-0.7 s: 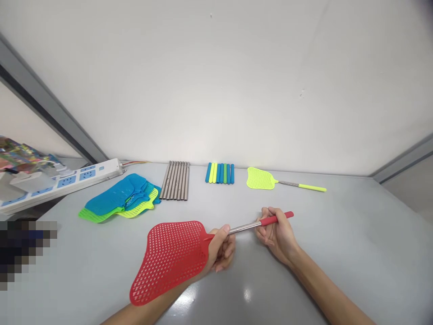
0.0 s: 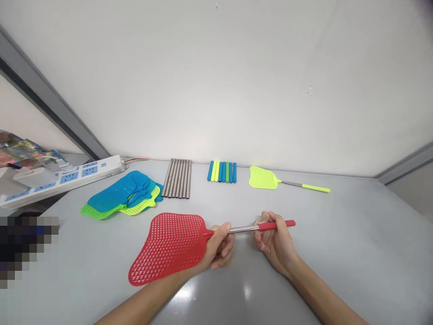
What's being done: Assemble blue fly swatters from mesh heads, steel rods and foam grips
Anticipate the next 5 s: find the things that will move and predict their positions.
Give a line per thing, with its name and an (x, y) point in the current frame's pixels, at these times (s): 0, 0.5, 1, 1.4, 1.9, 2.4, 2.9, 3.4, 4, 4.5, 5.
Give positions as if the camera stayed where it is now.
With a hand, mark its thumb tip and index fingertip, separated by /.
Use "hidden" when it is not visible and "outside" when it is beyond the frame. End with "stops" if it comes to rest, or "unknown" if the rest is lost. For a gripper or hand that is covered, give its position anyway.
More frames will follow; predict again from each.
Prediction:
red fly swatter: (210, 234) (219, 231) (249, 209) (254, 217) (247, 218) (248, 225) (251, 230) (250, 227) (253, 229) (253, 228) (252, 226)
left hand: (230, 222)/(222, 254) (237, 232)/(236, 248) (200, 200)/(222, 202) (229, 223)/(234, 212) (227, 212)/(231, 209) (231, 217)/(231, 220) (232, 223)/(232, 223) (233, 219)/(234, 220) (236, 222)/(235, 224) (235, 221)/(236, 223) (231, 217)/(235, 220)
right hand: (270, 213)/(269, 228) (279, 205)/(276, 221) (300, 197)/(297, 209) (304, 196)/(303, 207) (298, 198)/(297, 208) (300, 206)/(308, 221) (295, 209)/(302, 227) (295, 209)/(302, 225) (296, 209)/(302, 226) (295, 209)/(300, 226) (291, 204)/(299, 218)

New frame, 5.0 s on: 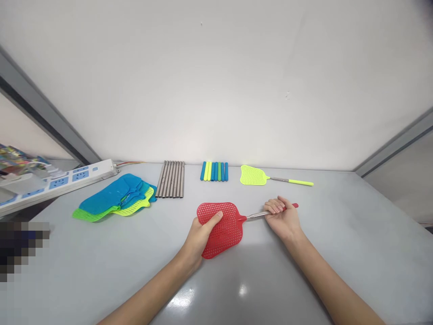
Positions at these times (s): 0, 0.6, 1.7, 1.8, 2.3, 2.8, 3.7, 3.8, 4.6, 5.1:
left hand: (222, 211)/(227, 214) (214, 205)/(221, 207) (214, 205)/(220, 206) (214, 205)/(220, 206) (214, 205)/(220, 206) (214, 205)/(219, 206) (212, 206)/(216, 207) (213, 208)/(216, 209) (215, 210)/(220, 212) (213, 211)/(221, 215)
right hand: (278, 197)/(285, 209) (281, 194)/(286, 200) (284, 197)/(289, 201) (284, 197)/(289, 201) (285, 197)/(289, 201) (283, 196)/(290, 202) (287, 194)/(293, 207) stops

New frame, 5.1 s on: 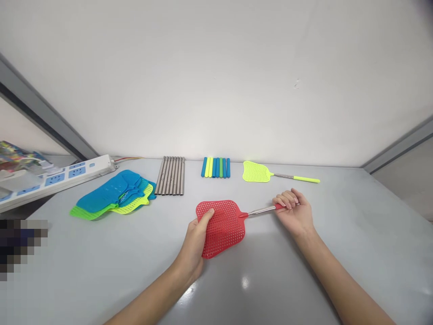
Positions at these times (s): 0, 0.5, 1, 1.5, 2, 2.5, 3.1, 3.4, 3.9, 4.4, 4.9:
red fly swatter: (244, 215) (243, 215) (243, 214) (244, 215) (249, 214) (248, 216) (245, 210) (260, 196) (245, 203) (240, 209) (241, 212)
left hand: (215, 211)/(223, 213) (214, 209)/(223, 213) (212, 210)/(224, 214) (217, 215)/(227, 217) (221, 217)/(232, 214) (220, 217)/(230, 215) (213, 206)/(231, 206) (217, 206)/(228, 197) (216, 205)/(204, 189) (210, 201)/(218, 201) (213, 205)/(222, 206)
right hand: (292, 190)/(298, 203) (291, 191)/(298, 203) (289, 191)/(296, 202) (291, 190)/(297, 202) (297, 188)/(303, 201) (294, 188)/(300, 202) (277, 190)/(272, 198) (286, 184)/(285, 189) (277, 190)/(272, 195) (274, 194)/(270, 203) (273, 195)/(274, 209)

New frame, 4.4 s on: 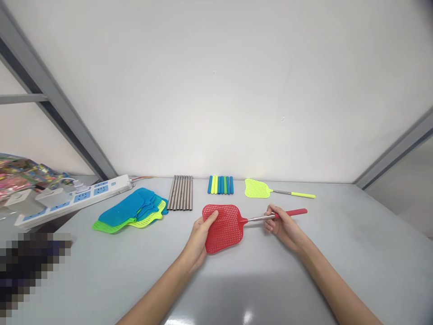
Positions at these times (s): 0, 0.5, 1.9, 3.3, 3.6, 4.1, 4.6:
red fly swatter: (245, 220) (246, 223) (278, 198) (272, 189) stops
left hand: (219, 212)/(225, 213) (222, 216)/(229, 218) (220, 215)/(228, 217) (222, 216)/(229, 221) (220, 216)/(228, 220) (195, 198)/(199, 199) (146, 212)/(131, 201)
right hand: (274, 206)/(271, 215) (273, 207)/(274, 220) (326, 199)/(326, 199) (309, 196)/(297, 192) (309, 192)/(296, 190) (276, 198)/(266, 195) (269, 207)/(260, 203)

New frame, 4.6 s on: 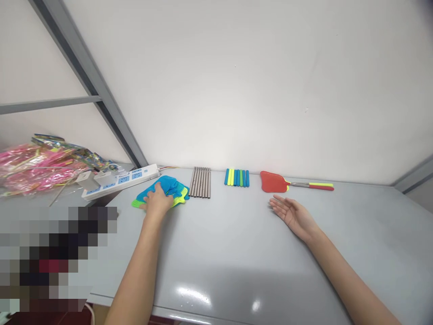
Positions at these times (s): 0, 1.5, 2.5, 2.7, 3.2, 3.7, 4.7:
blue mesh swatter head: (156, 190) (248, 213) (250, 207) (252, 206) (259, 196) stops
steel rod: (209, 182) (209, 182) (209, 182) (215, 182) (219, 184) (220, 193) (251, 224)
left hand: (171, 195)/(159, 185) (267, 239)/(274, 225) (228, 204)/(224, 193) (229, 202)/(226, 192) (228, 201)/(225, 195) (232, 207)/(231, 212) (255, 230)/(261, 232)
right hand: (285, 200)/(276, 196) (261, 214)/(254, 216) (261, 216)/(262, 217) (262, 215)/(261, 215) (269, 203)/(265, 207) stops

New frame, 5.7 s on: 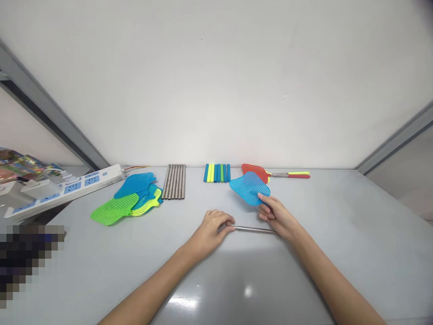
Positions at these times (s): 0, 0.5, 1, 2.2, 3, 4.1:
blue mesh swatter head: (250, 189) (237, 199) (226, 216) (217, 218) stops
steel rod: (249, 229) (252, 227) (264, 223) (255, 209) (255, 199) (271, 201)
left hand: (234, 227)/(236, 227) (237, 226)/(236, 221) (207, 198)/(213, 196) (222, 231)/(221, 198) (225, 236)/(222, 200) (227, 236)/(223, 198)
right hand: (261, 195)/(267, 205) (251, 204)/(259, 219) (243, 211)/(253, 228) (245, 208)/(241, 216) (249, 203)/(247, 206) (254, 199)/(250, 200)

